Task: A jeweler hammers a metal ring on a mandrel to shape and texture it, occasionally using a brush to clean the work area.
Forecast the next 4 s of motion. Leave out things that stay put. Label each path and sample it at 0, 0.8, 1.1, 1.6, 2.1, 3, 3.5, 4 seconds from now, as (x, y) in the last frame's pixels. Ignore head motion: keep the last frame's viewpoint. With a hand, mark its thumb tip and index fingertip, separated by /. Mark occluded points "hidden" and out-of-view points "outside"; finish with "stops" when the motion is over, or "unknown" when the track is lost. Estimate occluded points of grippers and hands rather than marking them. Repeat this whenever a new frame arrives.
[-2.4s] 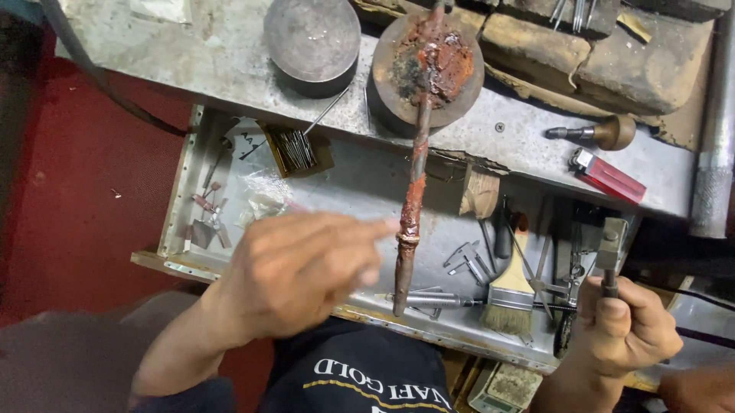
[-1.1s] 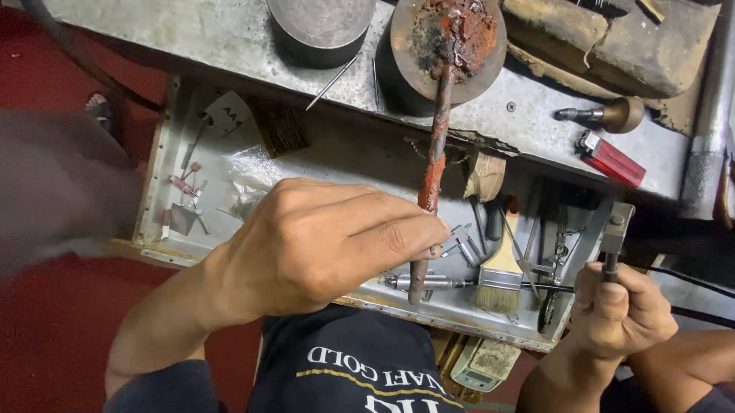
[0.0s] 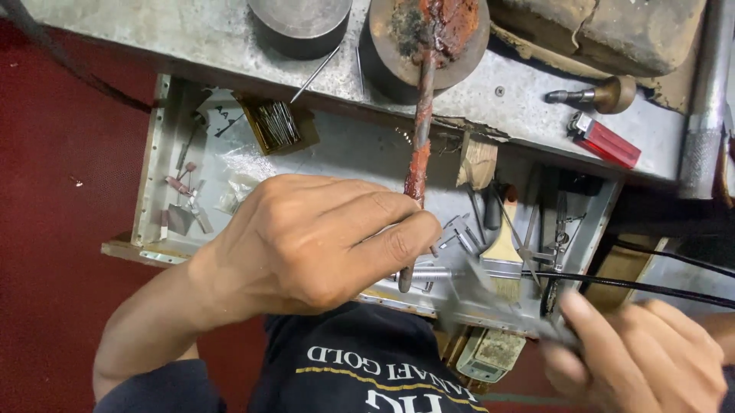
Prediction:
small steel hammer: (505, 307) (628, 290) (619, 284) (599, 285) (548, 331) (630, 368) (661, 313) (640, 280)
small steel punch: (434, 249) (407, 225) (411, 227) (420, 229) (418, 226) (417, 221) (411, 200) (411, 182)
left hand: (420, 214)/(421, 226) (419, 235)/(419, 212) (419, 227)/(416, 213) (422, 225)/(419, 214) (420, 215)/(421, 230) (425, 229)/(423, 217) (414, 221)/(418, 200) (413, 200)/(418, 188)
right hand: (557, 336)/(568, 290) (654, 345)/(659, 298) (658, 329)/(654, 292) (645, 336)/(642, 294) (606, 352)/(608, 314) (655, 385)/(637, 338) (684, 366)/(669, 326) (685, 328)/(662, 299)

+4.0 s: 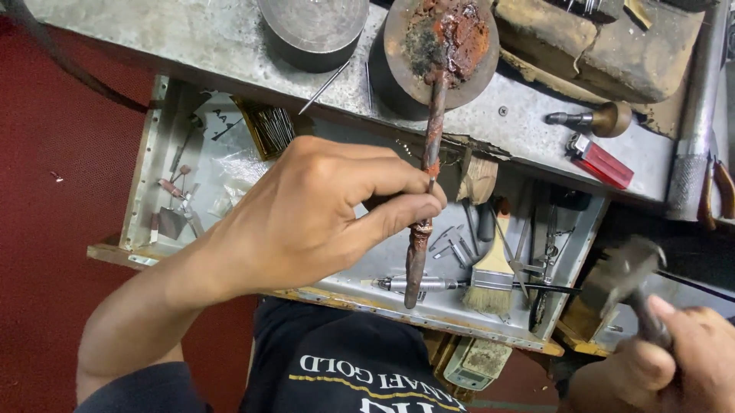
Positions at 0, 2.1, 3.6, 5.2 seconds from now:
small steel hammer: (634, 289) hidden (549, 212) hidden
small steel punch: (431, 190) (419, 191) (435, 218) (414, 202)
left hand: (434, 208)/(436, 197) (425, 203)/(430, 199) (443, 233)/(431, 221) (421, 213)/(434, 221)

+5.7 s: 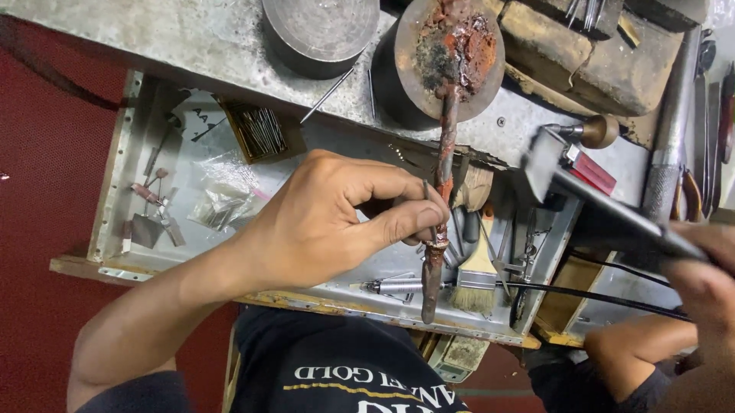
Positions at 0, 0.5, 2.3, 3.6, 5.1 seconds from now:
small steel hammer: (597, 197) (530, 140) (554, 240) (617, 228) (508, 270)
small steel punch: (428, 200) (435, 206) (390, 244) (409, 203) hidden
left hand: (437, 215)/(440, 220) (441, 220)/(449, 218) (410, 258)/(418, 238) (415, 220)/(418, 223) (430, 247)/(427, 227)
right hand: (686, 258)/(660, 234) (656, 183)/(654, 169) (483, 311)/(504, 311) (600, 277)/(597, 279) (621, 333)/(618, 305)

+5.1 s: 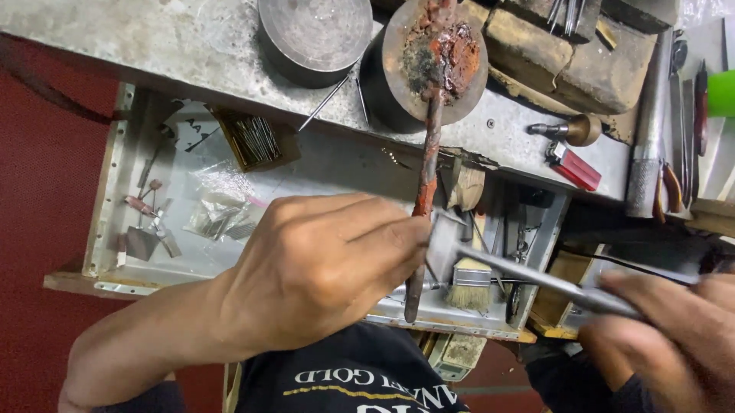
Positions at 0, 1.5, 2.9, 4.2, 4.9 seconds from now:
small steel hammer: (505, 267) (672, 239) (498, 245) stops
left hand: (435, 247)/(432, 229) (405, 279)/(407, 260) (304, 165)/(309, 148) (264, 209)/(253, 195) (359, 135)/(352, 119)
right hand: (614, 322)/(611, 296) (622, 278)/(591, 259) (496, 260)/(502, 256) (368, 243)/(380, 239) (432, 82)/(437, 76)

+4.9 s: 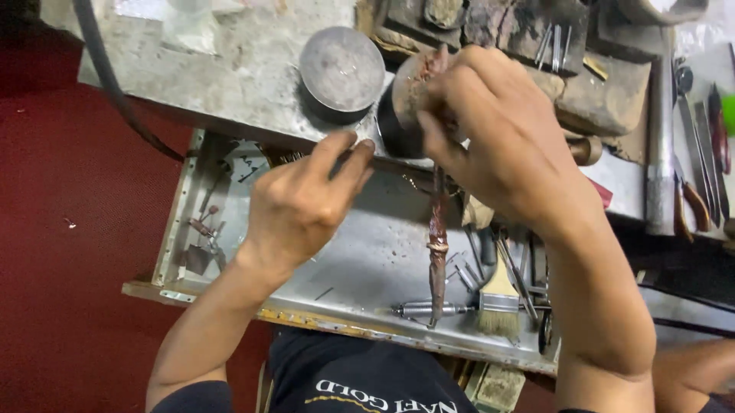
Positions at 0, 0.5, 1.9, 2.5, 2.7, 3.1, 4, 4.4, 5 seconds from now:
small steel hammer: (513, 270) (513, 270) (513, 270) (513, 270) (515, 253) (508, 259) (507, 258) stops
small steel punch: hidden (342, 140) hidden hidden hidden hidden (313, 104) (324, 103) (319, 102)
small steel punch: (324, 294) (324, 294) (326, 292) (341, 278) (341, 270) (343, 236) (350, 78) (356, 73) (353, 71)
left hand: (373, 158)/(367, 145) (312, 143)/(335, 151) (298, 294)/(314, 279) (334, 283)/(339, 273) (335, 262)/(342, 254) outside (352, 88)/(353, 72) (354, 80)/(355, 72) (348, 77)/(351, 70)
right hand: (430, 113)/(431, 108) (370, 79)/(375, 76) (445, 286)/(447, 279) (499, 268)/(514, 276) (513, 264)/(523, 265) (502, 277)/(513, 264) stops

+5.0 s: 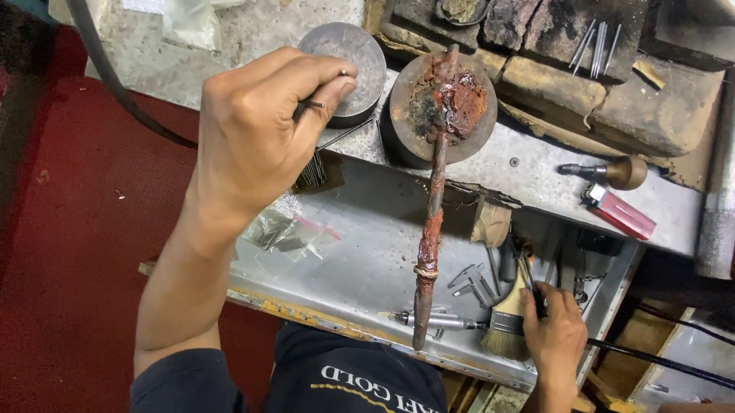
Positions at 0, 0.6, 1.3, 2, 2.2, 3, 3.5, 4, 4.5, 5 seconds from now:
small steel hammer: (526, 273) (527, 276) (527, 276) (527, 275) (528, 276) (554, 294) (548, 293) (545, 291) (550, 301) (526, 330)
small steel punch: (314, 104) (314, 104) (310, 102) (307, 104) (305, 102) hidden hidden (404, 313) (409, 316) (418, 313)
small steel punch: (345, 73) (342, 74) (337, 73) (334, 75) (332, 74) (435, 291) (442, 288) (439, 288) (443, 289) (455, 286)
left hand: (347, 78)/(350, 70) (339, 75)/(345, 80) (336, 75)/(340, 79) (333, 78)/(344, 78) (335, 77)/(344, 78) (438, 295)/(441, 284) (444, 290)/(446, 278) (437, 286)/(442, 283) (444, 289)/(445, 281) (459, 295)/(457, 271)
right hand: (524, 294)/(540, 286) (523, 293)/(540, 286) (524, 294)/(539, 285) (524, 293)/(539, 285) (526, 294)/(543, 288) (559, 319)/(572, 310) (555, 320)/(566, 313) (554, 320)/(566, 312) (558, 326)/(571, 318) (574, 352)/(594, 329)

